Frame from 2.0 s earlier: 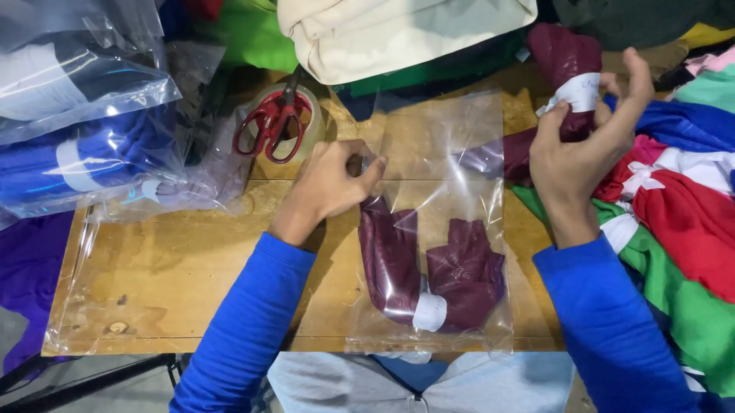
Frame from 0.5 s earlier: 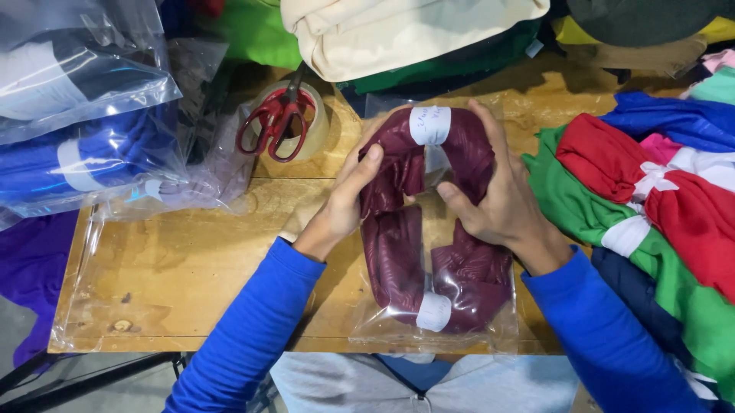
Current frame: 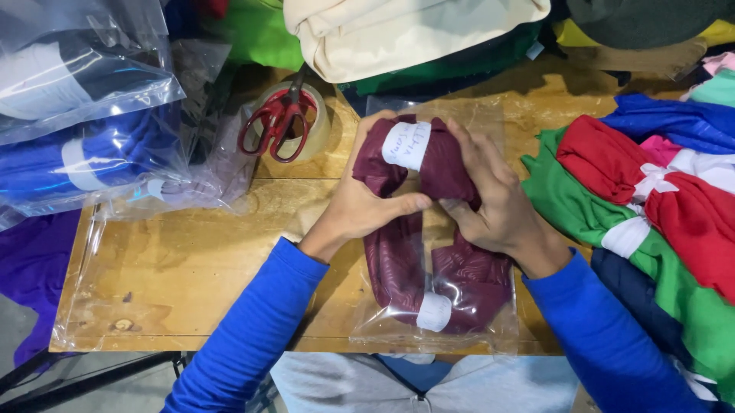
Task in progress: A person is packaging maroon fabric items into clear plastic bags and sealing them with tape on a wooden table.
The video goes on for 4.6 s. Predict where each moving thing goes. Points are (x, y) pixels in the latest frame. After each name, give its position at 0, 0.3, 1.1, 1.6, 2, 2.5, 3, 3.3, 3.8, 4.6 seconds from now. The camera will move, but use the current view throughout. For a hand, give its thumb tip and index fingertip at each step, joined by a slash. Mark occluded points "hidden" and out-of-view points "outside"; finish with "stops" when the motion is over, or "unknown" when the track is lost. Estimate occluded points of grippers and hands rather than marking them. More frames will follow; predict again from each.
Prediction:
maroon fabric bundle with white band: (413, 155) (407, 146) (409, 156) (410, 158) (410, 158) (410, 158) (409, 160) (409, 159) (415, 157) (438, 152)
left hand: (431, 205)/(399, 116) (400, 160)/(378, 110) (399, 166)/(385, 120) (404, 166)/(390, 120) (404, 166)/(392, 120) (402, 166)/(390, 120) (404, 168)/(392, 121) (403, 166)/(391, 120) (405, 158)/(398, 122) (414, 170)/(424, 138)
right hand: (439, 193)/(452, 119) (493, 170)/(495, 129) (482, 153)/(464, 155) (496, 161)/(467, 146) (511, 153)/(481, 164) (492, 153)/(456, 167) (502, 163)/(482, 189) (490, 163)/(468, 186) (423, 212)/(468, 110) (459, 170)/(485, 105)

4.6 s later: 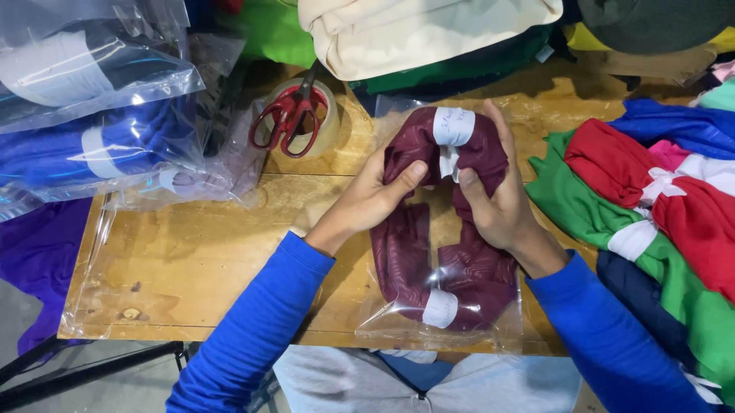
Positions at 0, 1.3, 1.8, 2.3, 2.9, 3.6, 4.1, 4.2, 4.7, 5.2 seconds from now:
maroon fabric bundle with white band: (448, 149) (457, 158) (489, 140) (529, 116) (536, 113) (548, 110) (562, 107) (564, 107) (565, 105) (562, 101)
maroon fabric bundle with white band: (442, 283) (442, 283) (442, 283) (442, 283) (438, 273) (423, 257) (400, 253) (400, 253) (397, 251) (395, 247)
clear plastic bag: (442, 229) (442, 229) (442, 229) (444, 225) (435, 222) (429, 214) (442, 233) (443, 231) (440, 220) (433, 218)
left hand: (423, 166)/(433, 135) (419, 169)/(432, 135) (408, 167)/(424, 113) (425, 174)/(417, 148) (434, 268)/(458, 177) (428, 248)/(417, 189) (382, 258)/(423, 161) (381, 250)/(429, 164) (421, 201)/(424, 162) (402, 197)/(408, 145)
right hand: (469, 167)/(496, 103) (494, 153)/(458, 123) (530, 122)/(516, 89) (573, 113)/(556, 85) (564, 110)/(607, 78) (567, 110)/(624, 77) (585, 104)/(647, 73) (585, 105)/(649, 75) (592, 107)/(633, 77) (584, 103)/(627, 70)

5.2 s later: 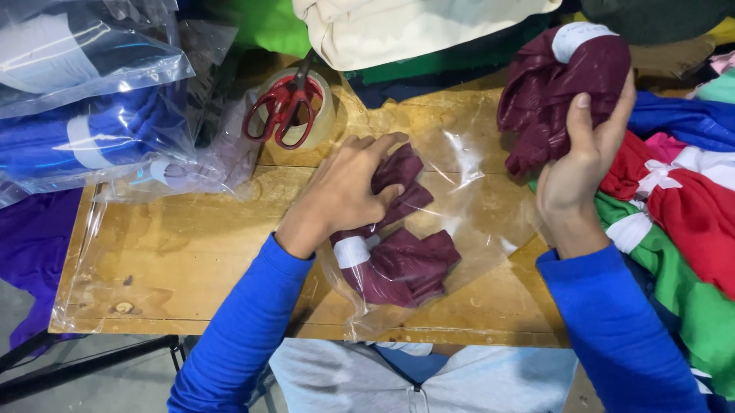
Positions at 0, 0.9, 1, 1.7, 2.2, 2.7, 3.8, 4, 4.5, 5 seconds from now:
maroon fabric bundle with white band: (560, 92) (585, 107) (566, 112) (566, 112) (566, 112) (566, 112) (551, 119) (546, 121) (616, 69) (452, 144)
maroon fabric bundle with white band: (390, 241) (387, 211) (384, 211) (387, 206) (431, 149) (414, 140) (420, 136) (419, 136) (383, 118) (383, 118)
clear plastic bag: (430, 212) (462, 178) (461, 175) (460, 185) (509, 147) (492, 155) (456, 184) (453, 188) (443, 233) (443, 233)
left hand: (399, 191)/(405, 138) (393, 162)/(408, 120) (393, 162)/(403, 120) (391, 172)/(403, 115) (409, 167)/(372, 143) (379, 169)/(365, 91) (400, 188)/(410, 128) (411, 188)/(415, 131) (420, 179)/(422, 118) (447, 200)/(442, 126)
right hand: (582, 96)/(625, 62) (553, 125)/(576, 86) (586, 82)/(595, 73) (543, 99)/(592, 51) (646, 75)/(675, 66) (681, 79)/(656, 67) (526, 135)/(604, 102) (552, 125)/(597, 113) (671, 74)/(682, 57) (449, 181)/(466, 162)

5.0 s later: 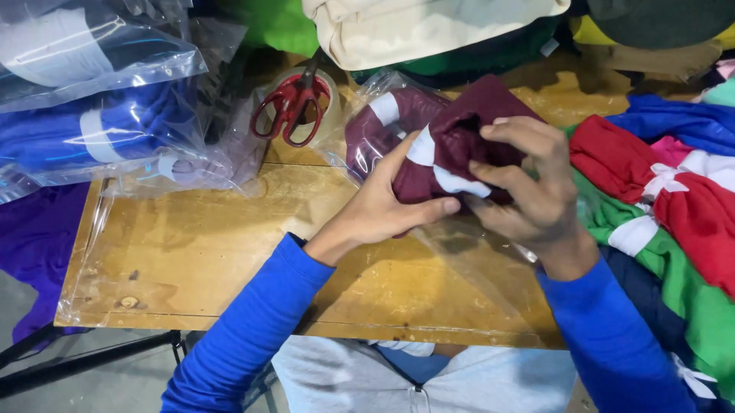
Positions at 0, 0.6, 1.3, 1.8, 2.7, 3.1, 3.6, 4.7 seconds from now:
maroon fabric bundle with white band: (465, 149) (451, 185) (456, 185) (435, 180) (437, 187) (447, 182) (429, 178) (439, 174)
left hand: (456, 204)/(453, 132) (421, 219)/(457, 156) (447, 221)/(455, 200) (447, 211)/(450, 170) (464, 200)/(450, 135) (465, 220)/(452, 131) (437, 200)/(442, 131) (436, 194)/(440, 121)
right hand: (459, 186)/(476, 167) (457, 209)/(487, 124) (477, 163)/(494, 138) (483, 210)/(474, 120) (438, 265)/(466, 149) (442, 222)/(475, 150) (446, 215)/(474, 139) (436, 214)/(467, 128)

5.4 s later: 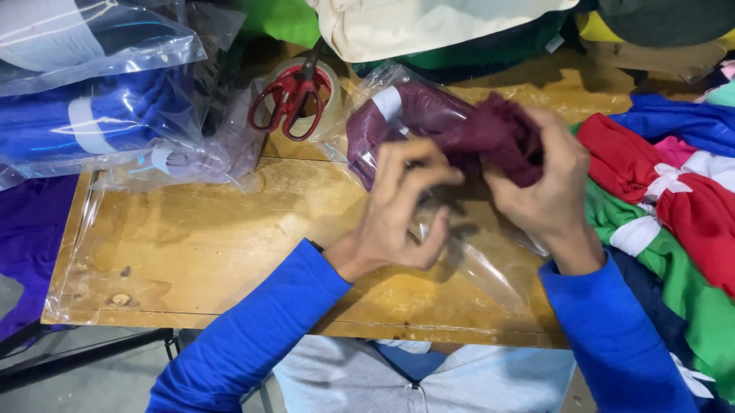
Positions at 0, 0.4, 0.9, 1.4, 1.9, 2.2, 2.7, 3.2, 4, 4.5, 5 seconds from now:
maroon fabric bundle with white band: (496, 140) (608, 103) (650, 240) (596, 223) (615, 145) (595, 192) (557, 216) (549, 249) (512, 229) (504, 228) (497, 222)
maroon fabric bundle with white band: (404, 118) (404, 118) (403, 127) (386, 128) (400, 130) (391, 133) (391, 130) (391, 131) (388, 125) (384, 131) (388, 135)
clear plastic bag: (459, 197) (447, 178) (443, 167) (432, 161) (431, 159) (428, 163) (433, 178) (438, 183) (437, 178) (436, 183) (442, 188)
left hand: (444, 209)/(454, 176) (494, 250)/(508, 232) (470, 203)/(477, 191) (437, 167)/(452, 166) (492, 236)/(511, 202) (479, 246)/(496, 214) (501, 269)/(528, 285) (522, 297)/(546, 309) (507, 253)/(501, 210) (506, 286)/(537, 240) (504, 311)/(549, 283)
right hand: (490, 154)/(509, 111) (588, 114)/(615, 67) (665, 200)/(605, 220) (597, 234)/(568, 196) (604, 166)/(627, 91) (615, 215)/(602, 138) (564, 228)/(556, 176) (579, 249)/(513, 221) (512, 255)/(524, 187) (491, 280)/(521, 191) (489, 284)/(525, 202)

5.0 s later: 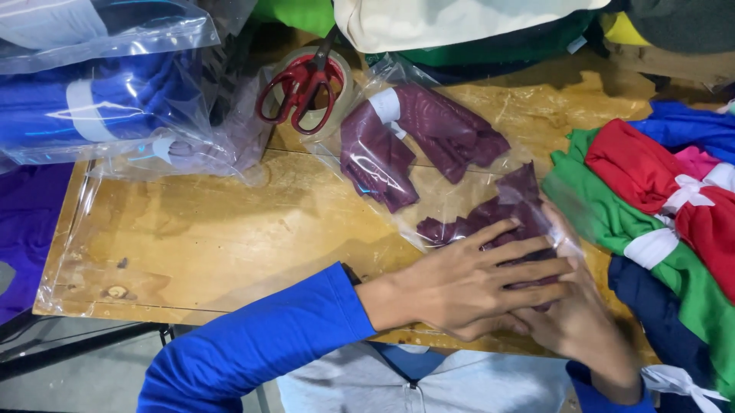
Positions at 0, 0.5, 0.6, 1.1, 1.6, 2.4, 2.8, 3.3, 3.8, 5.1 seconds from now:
maroon fabric bundle with white band: (511, 227) (507, 222) (506, 222) (499, 221) (482, 216) (458, 205) (447, 204) (444, 209) (430, 203) (430, 201)
maroon fabric bundle with white band: (411, 135) (404, 142) (403, 142) (400, 146) (393, 147) (380, 148) (371, 152) (366, 164) (360, 164) (358, 160)
clear plastic bag: (454, 189) (450, 193) (449, 193) (443, 196) (438, 194) (430, 194) stops
left hand: (513, 319)/(562, 293) (519, 317)/(565, 300) (508, 302)/(561, 294) (521, 324)/(552, 316) (524, 322)/(564, 324) (540, 324)/(574, 320) (546, 318)/(576, 320) (557, 332)/(587, 319) (551, 339)/(578, 330) (557, 305)/(553, 313)
right hand: (499, 291)/(542, 208) (512, 276)/(553, 199) (494, 291)/(556, 200) (504, 284)/(536, 187) (498, 270)/(513, 183) (495, 225)/(500, 180) (495, 219)/(498, 177) (484, 216)/(483, 180) (468, 189)/(466, 150) (461, 224)/(472, 226)

